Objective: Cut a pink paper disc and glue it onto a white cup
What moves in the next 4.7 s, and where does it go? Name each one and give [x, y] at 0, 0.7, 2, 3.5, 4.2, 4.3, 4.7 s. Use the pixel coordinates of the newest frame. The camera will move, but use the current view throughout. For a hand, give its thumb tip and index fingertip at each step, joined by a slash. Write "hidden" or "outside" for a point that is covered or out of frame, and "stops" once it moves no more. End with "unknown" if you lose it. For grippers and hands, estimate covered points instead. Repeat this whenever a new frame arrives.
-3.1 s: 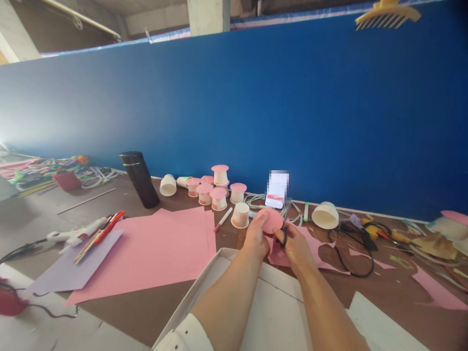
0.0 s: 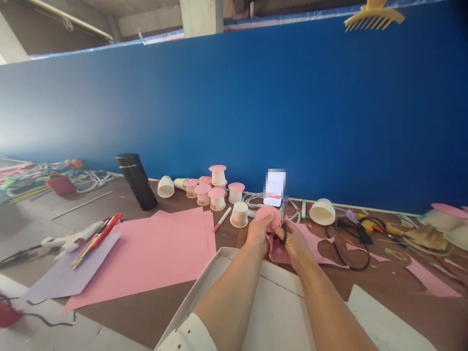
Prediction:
pink paper disc: [269, 218] [259, 213] [262, 219] [262, 219] [262, 220] [262, 219] [259, 217]
black-handled scissors: [284, 227] [279, 231] [285, 236] stops
left hand: [273, 212]/[271, 213] [266, 208]/[260, 208] [272, 216]/[265, 213] [272, 217]/[266, 213] [272, 217]/[268, 214] [272, 217]/[268, 214] [266, 211]/[261, 209]
right hand: [272, 225]/[272, 217] [271, 227]/[266, 224] [277, 235]/[271, 229] [277, 235]/[273, 231] [278, 236]/[273, 231] [278, 236]/[273, 231] [277, 231]/[273, 225]

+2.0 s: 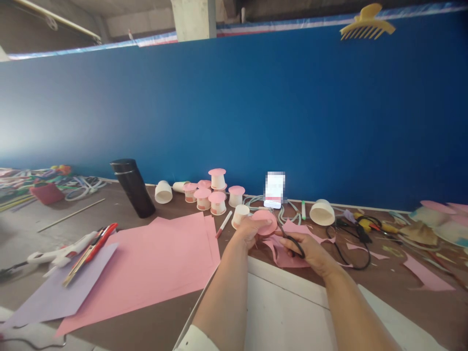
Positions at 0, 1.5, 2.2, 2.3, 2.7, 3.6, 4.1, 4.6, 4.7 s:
left hand: [274, 219]/[267, 216] [274, 220]/[268, 216] [274, 220]/[269, 217] [274, 220]/[269, 217] [268, 214]/[262, 212] stops

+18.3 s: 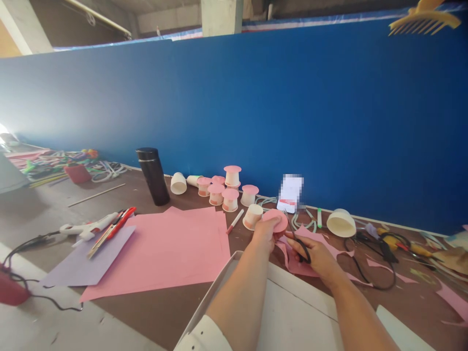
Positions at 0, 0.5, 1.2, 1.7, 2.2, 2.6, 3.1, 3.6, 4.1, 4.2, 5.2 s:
black-handled scissors: [298, 241] [297, 241] [297, 241] [297, 241] [298, 241] [298, 242] [297, 241] [297, 241] [297, 241] [297, 241] [321, 231]
left hand: [279, 215]/[275, 214] [278, 216]/[275, 214] [278, 216]/[275, 215] [279, 215]/[275, 215] [278, 216]/[275, 214] [279, 216]/[275, 214] [279, 215]/[275, 214] [279, 216]/[275, 215] [279, 216]/[275, 214] [279, 216]/[275, 214] [289, 222]/[284, 219]
right hand: [288, 239]/[284, 233] [288, 240]/[284, 235] [287, 241]/[284, 236] [287, 240]/[284, 236] [288, 239]/[285, 234] [288, 240]/[284, 234] [288, 239]/[284, 234] [288, 240]/[284, 234] [288, 240]/[284, 234] [288, 240]/[284, 234] [306, 229]/[306, 220]

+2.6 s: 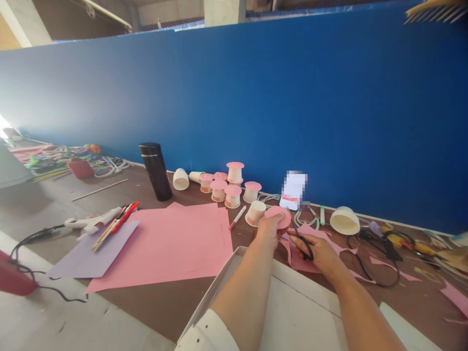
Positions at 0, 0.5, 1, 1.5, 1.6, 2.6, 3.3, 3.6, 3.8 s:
pink paper disc: [279, 217] [278, 217] [278, 217] [279, 218] [279, 218] [285, 220] [306, 223] [301, 220] [305, 224]
black-handled scissors: [301, 239] [300, 238] [300, 239] [300, 238] [300, 238] [325, 229] [327, 231] [322, 231] [326, 231]
left hand: [282, 213]/[278, 211] [282, 212]/[278, 211] [282, 213]/[278, 212] [282, 213]/[278, 211] [282, 213]/[278, 211] [292, 219]/[287, 216] [311, 226]/[303, 223] [304, 217]/[294, 220] [308, 222]/[297, 225]
right hand: [291, 237]/[287, 231] [291, 236]/[287, 231] [291, 237]/[287, 231] [291, 237]/[287, 231] [291, 237]/[287, 231] [310, 226]/[310, 217] [314, 226]/[313, 217] [309, 227]/[309, 218] [312, 225]/[312, 215]

